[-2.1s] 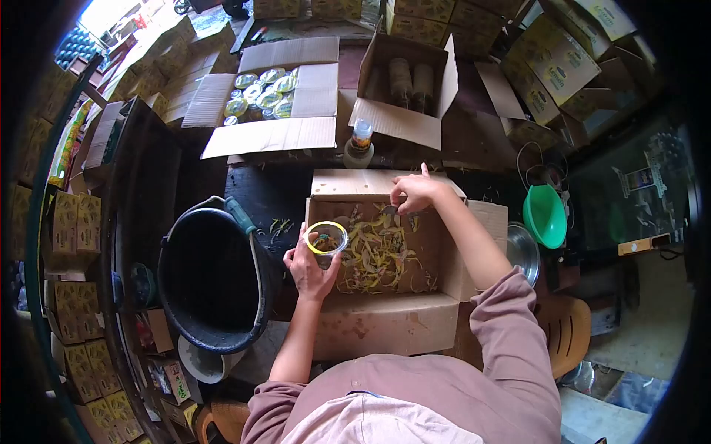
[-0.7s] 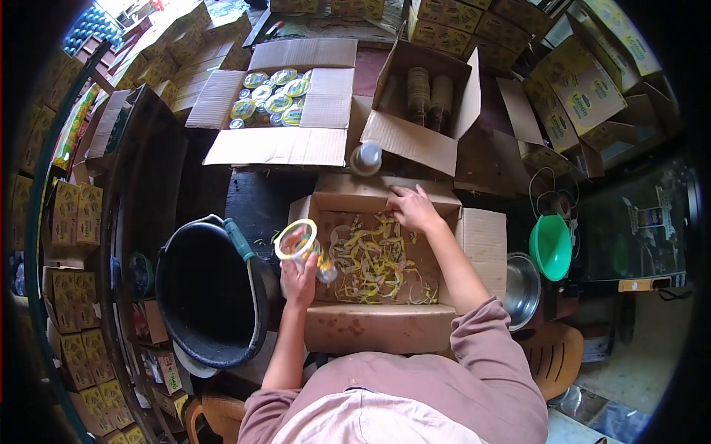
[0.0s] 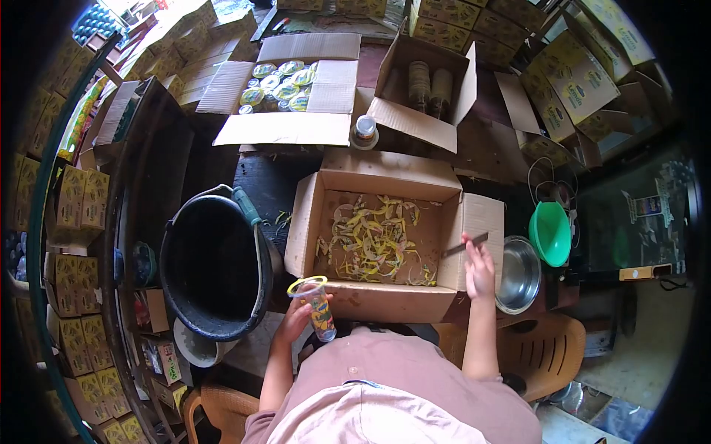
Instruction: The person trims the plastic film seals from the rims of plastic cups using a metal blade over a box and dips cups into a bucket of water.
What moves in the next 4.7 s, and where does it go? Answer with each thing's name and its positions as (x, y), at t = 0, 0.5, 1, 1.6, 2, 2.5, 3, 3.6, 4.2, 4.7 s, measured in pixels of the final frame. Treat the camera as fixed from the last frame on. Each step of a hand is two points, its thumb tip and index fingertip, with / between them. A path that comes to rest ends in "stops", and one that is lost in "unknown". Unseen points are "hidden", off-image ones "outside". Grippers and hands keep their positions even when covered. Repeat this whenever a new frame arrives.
clear plastic cup with yellow rim: (315, 306) (319, 298) (366, 251) (357, 252) (362, 256) (370, 254) (371, 250) (375, 256) (378, 262) (376, 245)
metal cutter blade: (465, 244) (475, 251) (449, 235) (424, 254) (419, 265) (424, 247) (426, 234) (424, 243) stops
left hand: (308, 305)/(316, 285) (313, 295)/(319, 272) (374, 276)/(353, 219) (383, 281)/(345, 227) (387, 284)/(340, 228) (395, 274)/(353, 235) (393, 277)/(358, 228) (391, 285)/(358, 229) (391, 290)/(363, 232) (384, 279)/(365, 215)
right hand: (469, 245)/(469, 234) (482, 251)/(481, 251) (439, 247)/(451, 235) (416, 266)/(426, 260) (410, 273)/(422, 270) (413, 260)/(423, 257) (416, 251)/(428, 246) (418, 257)/(425, 256) (418, 256)/(424, 252) (414, 261)/(424, 258)

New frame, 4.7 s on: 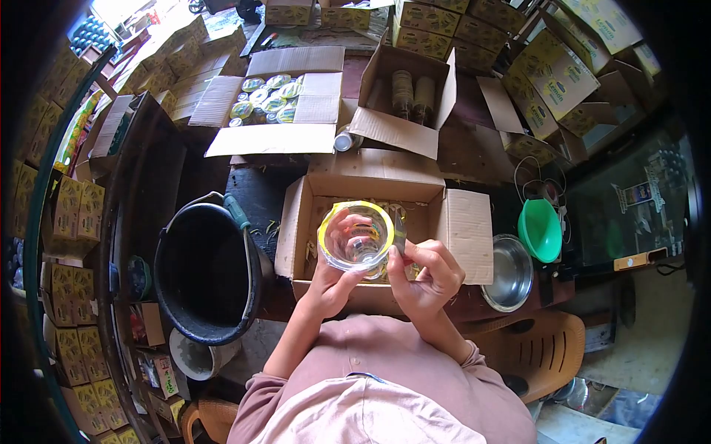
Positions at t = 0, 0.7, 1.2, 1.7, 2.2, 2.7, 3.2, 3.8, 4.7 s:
clear plastic cup with yellow rim: (357, 238) (355, 241) (348, 245) (352, 250) (356, 254) (346, 247) (346, 245) (350, 248) (351, 254)
metal cutter blade: (400, 234) (396, 235) (404, 236) (392, 237) (393, 229) (401, 231) (383, 246) (386, 231) (386, 231)
left hand: (365, 271)/(345, 209) (373, 267)/(347, 218) (366, 272)/(344, 221) (369, 277)/(346, 228) (368, 281)/(351, 231) (339, 271)/(349, 223) (359, 275)/(345, 223) (366, 275)/(347, 225) (369, 293)/(348, 226)
right hand: (393, 250)/(402, 245) (389, 252)/(395, 246) (394, 252)/(404, 249) (385, 254)/(392, 249) (387, 251)/(394, 244) (393, 251)/(402, 245) (378, 258)/(385, 255) (382, 249)/(388, 244) (383, 247)/(390, 241)

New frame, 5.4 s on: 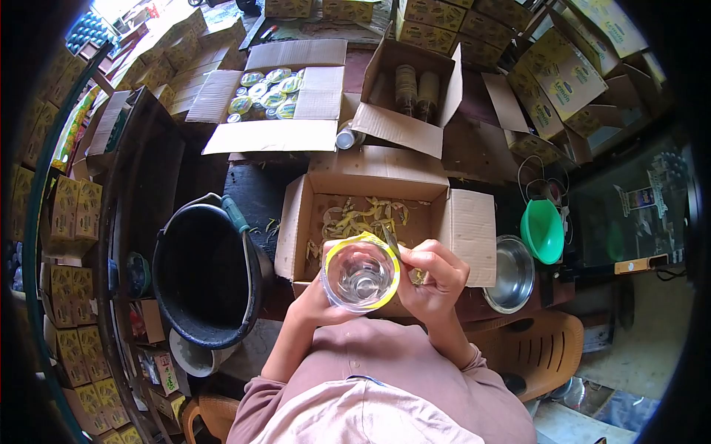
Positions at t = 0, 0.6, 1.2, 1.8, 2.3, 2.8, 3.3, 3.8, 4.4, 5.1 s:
clear plastic cup with yellow rim: (361, 274) (355, 261) (354, 261) (353, 252) (361, 263) (357, 256) (357, 255) (356, 250) (357, 251) (357, 229)
metal cutter blade: (391, 241) (387, 239) (388, 238) (392, 246) (393, 245) (394, 243) (380, 244) (390, 239) (391, 246) (400, 220)
left hand: (375, 308)/(361, 246) (379, 306)/(342, 234) (372, 297)/(352, 239) (369, 286)/(347, 232) (372, 294)/(358, 239) (364, 287)/(356, 230) (371, 279)/(352, 226) (367, 277)/(348, 225) (371, 281)/(352, 227) (371, 262)/(361, 208)
right hand: (391, 259)/(399, 257) (390, 255)/(396, 251) (390, 254)/(395, 248) (393, 260)/(398, 255) (397, 257)/(400, 253) (393, 257)/(399, 251) (397, 260)/(393, 252) (393, 251)/(398, 248) (392, 256)/(398, 255) (396, 238)/(403, 234)

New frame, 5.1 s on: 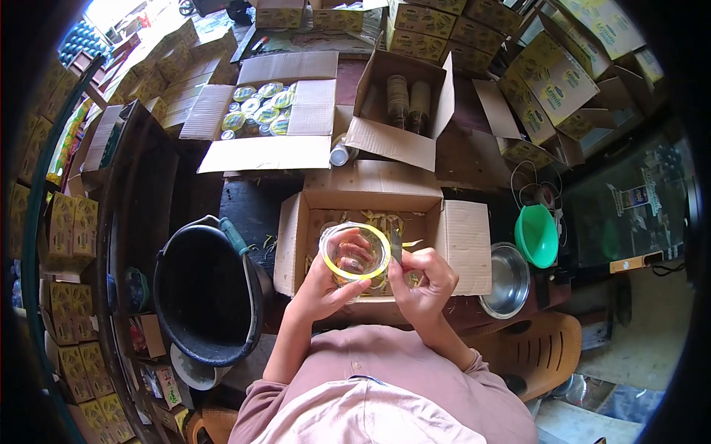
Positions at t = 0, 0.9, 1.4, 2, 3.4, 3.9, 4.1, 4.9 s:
clear plastic cup with yellow rim: (355, 253) (361, 252) (350, 255) (354, 272) (363, 286) (353, 284) (361, 293) (368, 300)
metal cutter blade: (397, 244) (398, 226) (391, 247) (400, 249) (402, 261) (393, 283) (390, 284) (383, 285)
left hand: (369, 283)/(358, 233) (373, 284)/(366, 232) (366, 285)/(354, 231) (371, 300)/(360, 246) (382, 313)/(367, 262) (373, 312)/(354, 262) (376, 320)/(359, 267) (374, 323)/(364, 273)
right hand: (393, 261)/(400, 257) (393, 243)/(401, 236) (386, 266)/(393, 262) (392, 266)/(402, 264) (400, 279)/(406, 275) (412, 287)/(410, 284) (414, 291)/(411, 285) (407, 292)/(404, 287)

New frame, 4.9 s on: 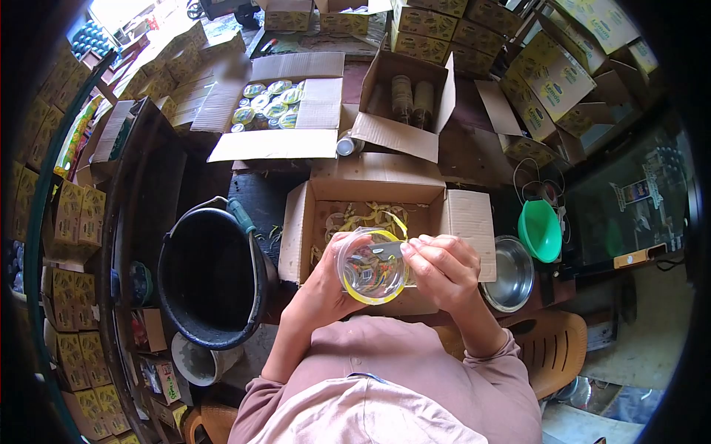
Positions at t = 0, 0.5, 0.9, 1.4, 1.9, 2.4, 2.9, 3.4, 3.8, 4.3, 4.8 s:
clear plastic cup with yellow rim: (372, 266) (357, 248) (362, 249) (367, 263) (362, 268) (360, 260) (365, 261) (371, 254) (365, 248) (363, 250) (369, 259)
metal cutter blade: (387, 249) (409, 230) (401, 237) (402, 238) (394, 242) (398, 245) (401, 243) (409, 236) (406, 250) (404, 250) (407, 241)
left hand: (378, 292)/(368, 236) (375, 280)/(355, 222) (385, 279)/(361, 226) (384, 292)/(370, 239) (378, 307)/(370, 245) (385, 290)/(362, 237) (380, 290)/(364, 239) (386, 287)/(369, 230) (383, 281)/(366, 225) (387, 283)/(363, 230) (384, 289)/(372, 238)
right hand: (410, 257)/(407, 250) (408, 243)/(412, 237) (400, 248)/(405, 244) (401, 250)/(407, 244) (396, 254)/(401, 247) (399, 257)/(403, 249) (400, 256)/(405, 247) (406, 252)/(413, 245) (400, 259)/(409, 256) (397, 262)/(406, 256) (401, 257)/(410, 248)

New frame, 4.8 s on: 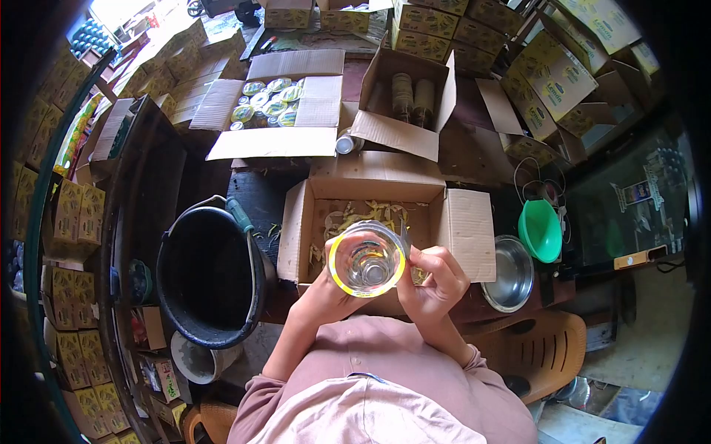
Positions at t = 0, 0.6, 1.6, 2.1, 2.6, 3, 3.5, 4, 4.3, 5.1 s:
metal cutter blade: (405, 242) (398, 241) (397, 227) (394, 235) (393, 225) (394, 232) (392, 242) (393, 235) (400, 235) (399, 233)
left hand: (382, 290)/(370, 239) (372, 276)/(361, 229) (381, 289)/(368, 232) (381, 286)/(370, 236) (369, 285)/(371, 236) (356, 276)/(362, 233) (373, 284)/(361, 234) (379, 291)/(365, 239) (378, 286)/(362, 234) (385, 294)/(368, 241)
right hand: (399, 259)/(408, 250) (396, 257)/(403, 251) (397, 248)/(401, 237) (398, 251)/(401, 242) (393, 248)/(397, 239) (397, 249)/(399, 240) (393, 257)/(397, 248) (395, 252)/(399, 245) stops

